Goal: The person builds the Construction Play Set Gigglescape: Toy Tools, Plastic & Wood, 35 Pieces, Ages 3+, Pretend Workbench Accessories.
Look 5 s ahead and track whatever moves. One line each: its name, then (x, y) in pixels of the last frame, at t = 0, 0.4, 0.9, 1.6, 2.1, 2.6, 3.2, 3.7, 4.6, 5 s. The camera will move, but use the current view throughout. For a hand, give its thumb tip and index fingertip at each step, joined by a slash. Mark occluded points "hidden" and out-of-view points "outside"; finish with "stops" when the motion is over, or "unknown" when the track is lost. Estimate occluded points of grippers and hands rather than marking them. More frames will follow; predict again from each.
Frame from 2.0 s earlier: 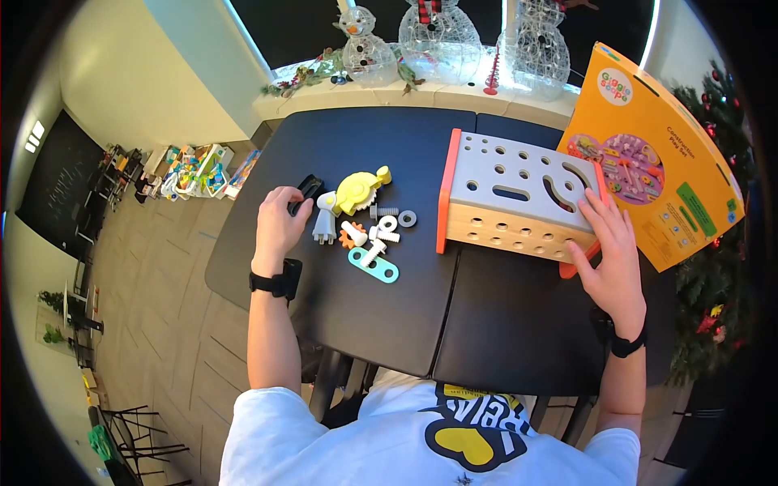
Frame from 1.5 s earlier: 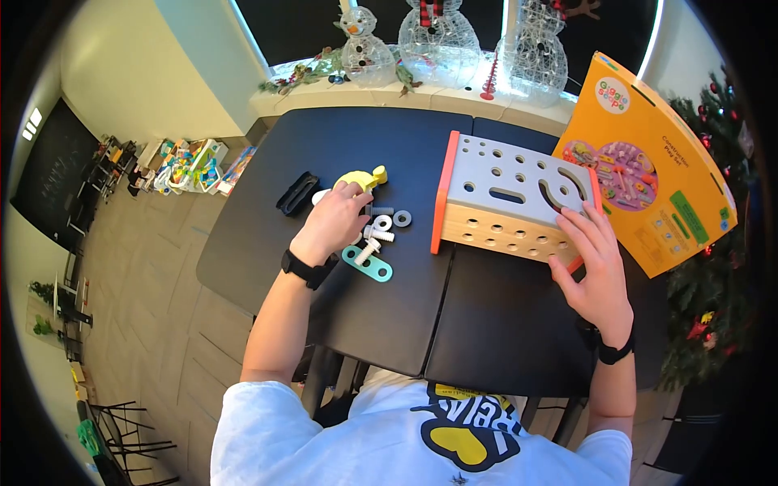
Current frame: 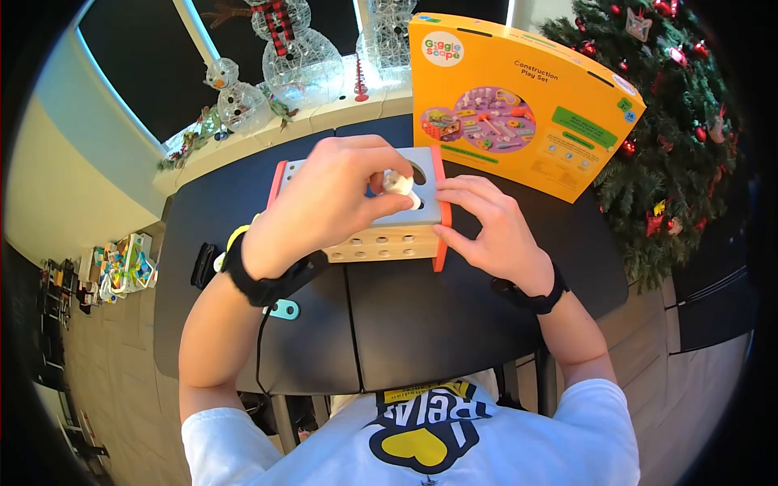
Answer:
white toy bolt: (400, 186) (423, 182) (422, 186) (417, 194) (419, 189) (421, 191) (423, 194) (421, 195) (418, 198) (423, 193)
left hand: (404, 206)/(404, 178) (430, 199)/(419, 175) (419, 188)/(431, 174) (408, 190)/(423, 187) (423, 187)/(437, 177) (424, 193)/(431, 185) (422, 205)/(437, 194) (425, 201)/(430, 191) (415, 204)/(432, 191) (413, 195)/(404, 183)

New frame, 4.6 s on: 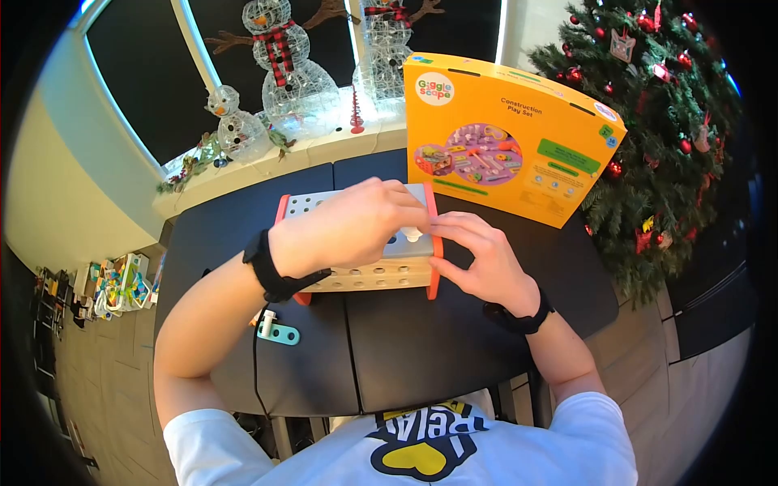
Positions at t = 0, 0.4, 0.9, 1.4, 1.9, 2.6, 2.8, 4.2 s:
left hand: (410, 238)/(425, 226) (408, 229)/(399, 218) (411, 231)/(405, 219) (417, 231)/(420, 221) (420, 235)/(421, 222) (409, 234)/(410, 214) (410, 237)/(415, 220) (414, 238)/(425, 231)

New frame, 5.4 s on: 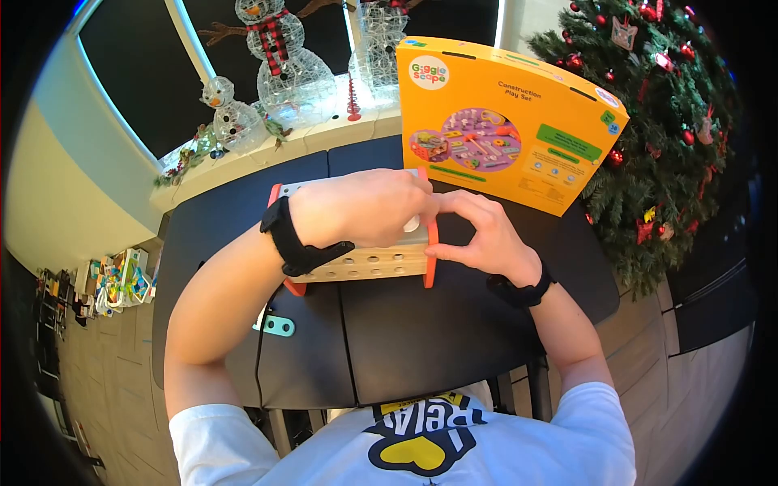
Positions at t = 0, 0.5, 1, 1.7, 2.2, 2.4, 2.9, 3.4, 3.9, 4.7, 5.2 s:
wooden toy toolbox with red ends: (363, 252) (368, 250) (368, 250) (364, 254) (361, 232) (357, 237) (354, 236) (348, 239) (360, 233) stops
white toy bolt: (412, 224) hidden hidden (410, 227) (408, 228) (407, 229) (411, 231) (415, 233) (407, 254) stops
gray toy bolt: hidden hidden hidden hidden hidden hidden hidden hidden (266, 274) (303, 266) (353, 270)
left hand: (411, 231)/(420, 217) (405, 222)/(407, 212) (396, 223)/(396, 213) (410, 231)/(421, 217) (396, 232)/(409, 223) (394, 234)/(416, 225) (415, 229)/(405, 216) (291, 199)/(288, 194) (256, 282)/(258, 271) (299, 286)/(293, 269) (356, 285)/(348, 270)
right hand: (430, 251)/(434, 211) (429, 252)/(434, 212) (428, 252)/(435, 211) (428, 252)/(435, 212) (429, 253)/(435, 211) (428, 251)/(435, 211) (428, 251)/(432, 209) (444, 270)/(433, 222) (419, 301)/(433, 255) (419, 297)/(427, 254) (420, 298)/(427, 258)

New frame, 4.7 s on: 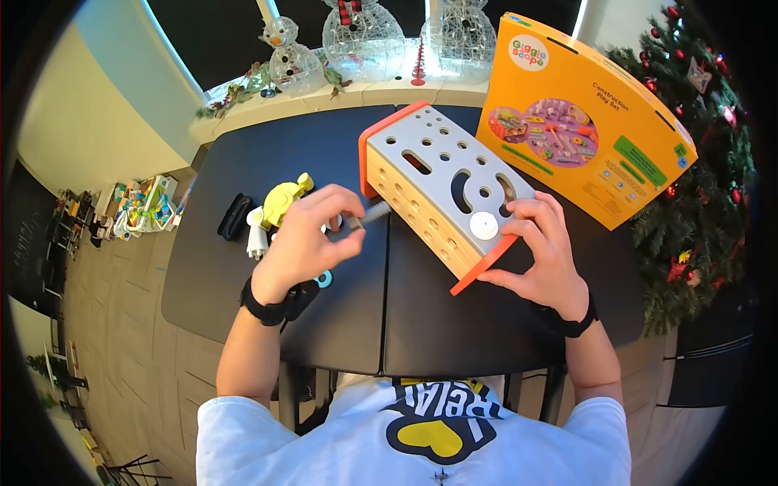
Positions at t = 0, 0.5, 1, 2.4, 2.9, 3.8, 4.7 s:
wooden toy toolbox with red ends: (444, 192) (444, 193) (446, 192) (456, 199) (457, 225) (442, 221) (443, 216)
white toy bolt: (484, 226) (484, 226) (484, 226) hidden (513, 197) hidden (453, 179)
gray toy bolt: (368, 216) (423, 231) (431, 226) (494, 161) (482, 191) (450, 195) (437, 191)
left hand: (358, 237)/(356, 217) (422, 248)/(419, 230) (435, 239)/(423, 222) (375, 217)/(360, 145) (364, 198)/(366, 154) (355, 187)/(350, 182) (335, 220)/(340, 209)
right hand: (483, 275)/(506, 232) (485, 276)/(504, 236) (485, 280)/(506, 239) (567, 174)/(524, 170) (533, 196)/(518, 193) (527, 172)/(505, 166) (498, 134)/(497, 127)

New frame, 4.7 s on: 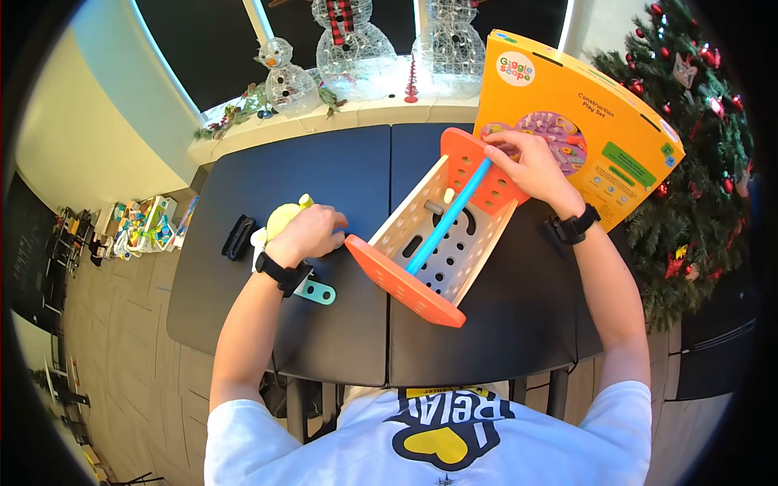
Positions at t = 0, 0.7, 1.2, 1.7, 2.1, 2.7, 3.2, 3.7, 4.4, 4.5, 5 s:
wooden toy toolbox with red ends: (440, 231) (431, 241) (431, 241) (444, 231) (464, 238) stops
gray toy nut: hidden (402, 162) (413, 161) (478, 148) hidden hidden hidden (451, 209) stops
left hand: (337, 239)/(341, 228) (399, 166)/(398, 154) (405, 152)/(407, 164) (381, 261)/(386, 248) (406, 308)/(412, 274) (398, 225)/(400, 224) (419, 204)/(415, 211) (437, 201)/(423, 209) stops
right hand: (489, 150)/(488, 143) (419, 186)/(411, 143) (423, 177)/(419, 152) (478, 161)/(484, 148) (497, 207)/(502, 195) (467, 215)/(462, 211) (457, 213)/(454, 208) (451, 223)/(456, 213) (457, 210)/(459, 213) (457, 212)/(458, 216) (454, 216)/(456, 215)

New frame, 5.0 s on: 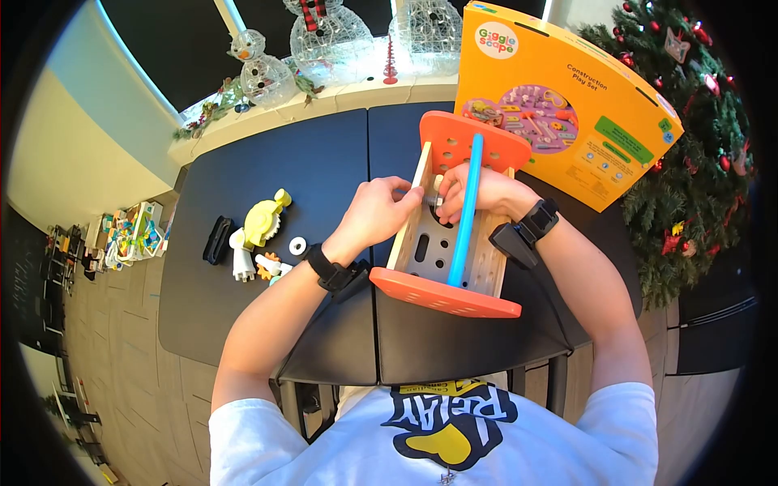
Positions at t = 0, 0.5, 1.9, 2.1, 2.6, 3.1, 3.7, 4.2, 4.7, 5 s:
right hand: (438, 202)/(440, 200) (433, 205)/(438, 209) (428, 173)/(439, 200) (425, 197)/(440, 202) (428, 217)/(444, 212) (433, 195)/(436, 208) (433, 198)/(439, 205) (428, 193)/(436, 200) (432, 187)/(436, 203) (426, 200)/(436, 206)

